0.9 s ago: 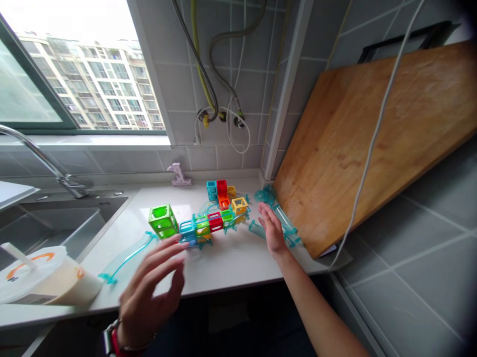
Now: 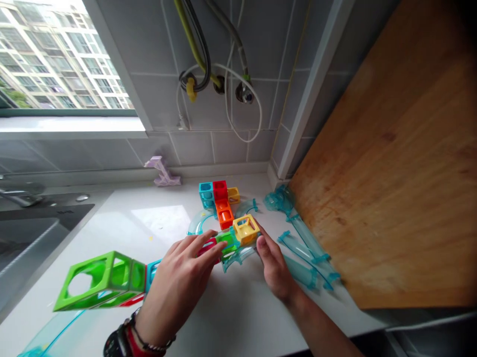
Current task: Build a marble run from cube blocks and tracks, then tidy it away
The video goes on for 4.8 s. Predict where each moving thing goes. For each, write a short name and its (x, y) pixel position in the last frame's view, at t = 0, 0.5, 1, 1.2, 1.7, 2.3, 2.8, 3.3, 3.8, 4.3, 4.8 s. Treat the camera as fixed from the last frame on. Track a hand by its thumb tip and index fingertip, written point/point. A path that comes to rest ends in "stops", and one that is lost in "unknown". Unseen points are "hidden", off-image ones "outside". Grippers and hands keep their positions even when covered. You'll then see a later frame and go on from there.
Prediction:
colorful cube and track marble run: (209, 247) (209, 252) (181, 269) (179, 271) (179, 273) (180, 271) (180, 271) (180, 271) (179, 272) (178, 276) (181, 280)
left hand: (217, 256)/(228, 249) (217, 254)/(225, 231) outside (139, 309)/(109, 275) (148, 304)/(122, 265) (156, 299)/(143, 261) (156, 300)/(143, 260) (156, 301)/(142, 259) (155, 301)/(141, 260) (113, 319)/(84, 273) unknown
right hand: (260, 236)/(250, 215) (256, 241)/(252, 216) (251, 245)/(252, 218) (248, 245)/(250, 218) (248, 246)/(252, 217) (247, 247)/(249, 218) (247, 248)/(250, 219) stops

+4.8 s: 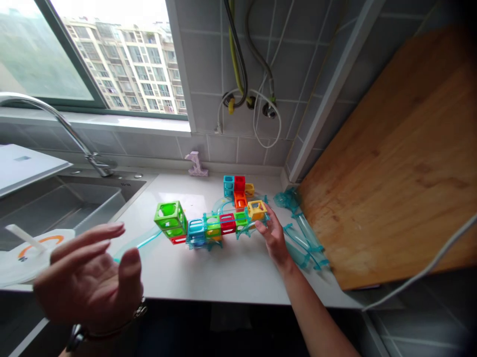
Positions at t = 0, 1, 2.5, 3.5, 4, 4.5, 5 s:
left hand: (145, 256)/(111, 244) (233, 220)/(234, 214) (231, 222)/(232, 215) (213, 226)/(228, 211) (145, 234)/(127, 214) (192, 235)/(185, 216) (191, 232)/(188, 218)
right hand: (258, 222)/(263, 203) (249, 229)/(259, 204) stops

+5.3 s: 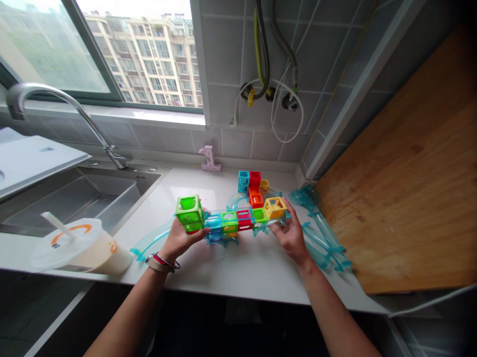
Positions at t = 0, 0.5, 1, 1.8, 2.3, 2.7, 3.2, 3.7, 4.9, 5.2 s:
wavy clear blue track: (322, 244) (322, 244) (322, 244) (322, 244) (322, 244) (322, 244) (322, 244) (314, 235) (227, 206) (222, 205)
left hand: (210, 227)/(206, 211) (210, 227)/(207, 213) (208, 227)/(206, 212) (205, 226)/(206, 214) (184, 224)/(194, 205) (152, 236)/(164, 226) (183, 248)/(176, 263) (188, 250)/(180, 264) (168, 241)/(169, 235) (188, 226)/(181, 199)
right hand: (270, 224)/(283, 199) (271, 223)/(284, 199) (270, 224)/(284, 198) (270, 223)/(283, 199) (274, 226)/(289, 200) (300, 253)/(305, 232) (323, 240)/(318, 229) (318, 238)/(319, 229) (240, 209)/(233, 197) (239, 210)/(232, 198)

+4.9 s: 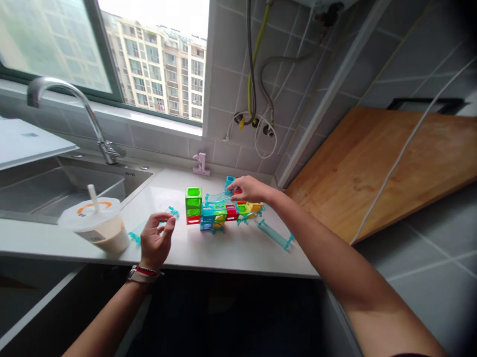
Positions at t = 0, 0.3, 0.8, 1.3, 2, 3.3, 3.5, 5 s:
left hand: (175, 220)/(173, 217) (193, 209)/(186, 190) (199, 209)/(192, 195) (204, 207)/(196, 192) (204, 207)/(196, 194) (206, 206)/(197, 194) stops
right hand: (232, 200)/(227, 192) (230, 201)/(225, 192) (228, 195)/(224, 187) (229, 193)/(224, 182) (274, 189)/(272, 186) (249, 194)/(246, 190) (253, 192)/(251, 189) (248, 200)/(242, 187)

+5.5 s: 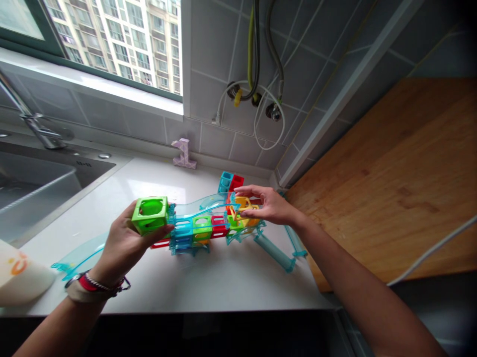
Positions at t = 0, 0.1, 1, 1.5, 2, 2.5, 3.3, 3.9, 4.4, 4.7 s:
colorful cube and track marble run: (202, 228) (202, 228) (202, 229) (222, 233) (219, 239) (219, 239) (220, 239) (201, 238) stops
yellow cube block: (242, 206) (241, 207) (241, 205) (240, 203) (239, 209) (239, 211) (239, 211) (239, 214) stops
left hand: (175, 225)/(165, 205) (175, 226)/(166, 205) (154, 278)/(136, 254) (214, 228)/(228, 207) (219, 225)/(226, 210) (220, 224)/(230, 211) (223, 224)/(231, 210) (170, 289)/(191, 280) (152, 224)/(138, 187) (166, 243)/(148, 202)
right hand: (242, 217)/(234, 193) (242, 218)/(234, 195) (242, 215)/(234, 191) (241, 214)/(234, 189) (238, 220)/(232, 196) (237, 221)/(230, 195) (236, 221)/(231, 195) (238, 223)/(234, 199) (236, 227)/(232, 202) (235, 228)/(231, 202)

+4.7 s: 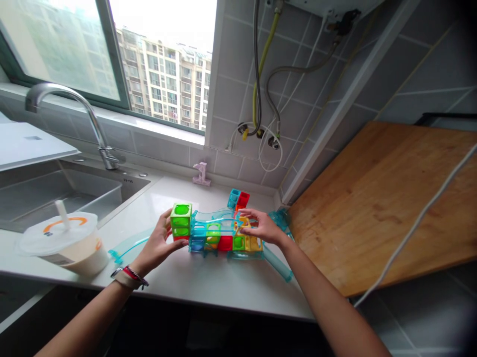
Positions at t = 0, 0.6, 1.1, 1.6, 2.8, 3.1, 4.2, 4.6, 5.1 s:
blue cube block: (235, 195) (235, 195) (235, 195) (235, 195) (240, 190) (250, 178) (169, 266) stops
blue cube block: (232, 204) (232, 204) (232, 204) (232, 204) (236, 197) (260, 174) (243, 274) (245, 268) (242, 264)
red cube block: (244, 198) (244, 198) (244, 198) (244, 198) (248, 191) (254, 188) hidden (161, 265) (144, 266)
red cube block: (241, 205) (241, 205) (241, 205) (241, 205) (261, 187) (265, 183) (257, 277) (259, 286) (275, 288)
left hand: (189, 238)/(177, 208) (150, 263)/(143, 243) (151, 256)/(157, 245) (157, 260)/(164, 256) (151, 271)/(160, 266) (188, 269)/(198, 259) (173, 275)/(184, 247) (176, 271)/(187, 244) (164, 274)/(170, 240)
right hand: (240, 233)/(238, 213) (288, 274)/(283, 271) (263, 280)/(259, 279) (267, 278)/(262, 278) (243, 195)/(244, 189) (259, 180)/(264, 175) (248, 281)/(242, 266) (253, 288)/(247, 265) (267, 294)/(262, 262)

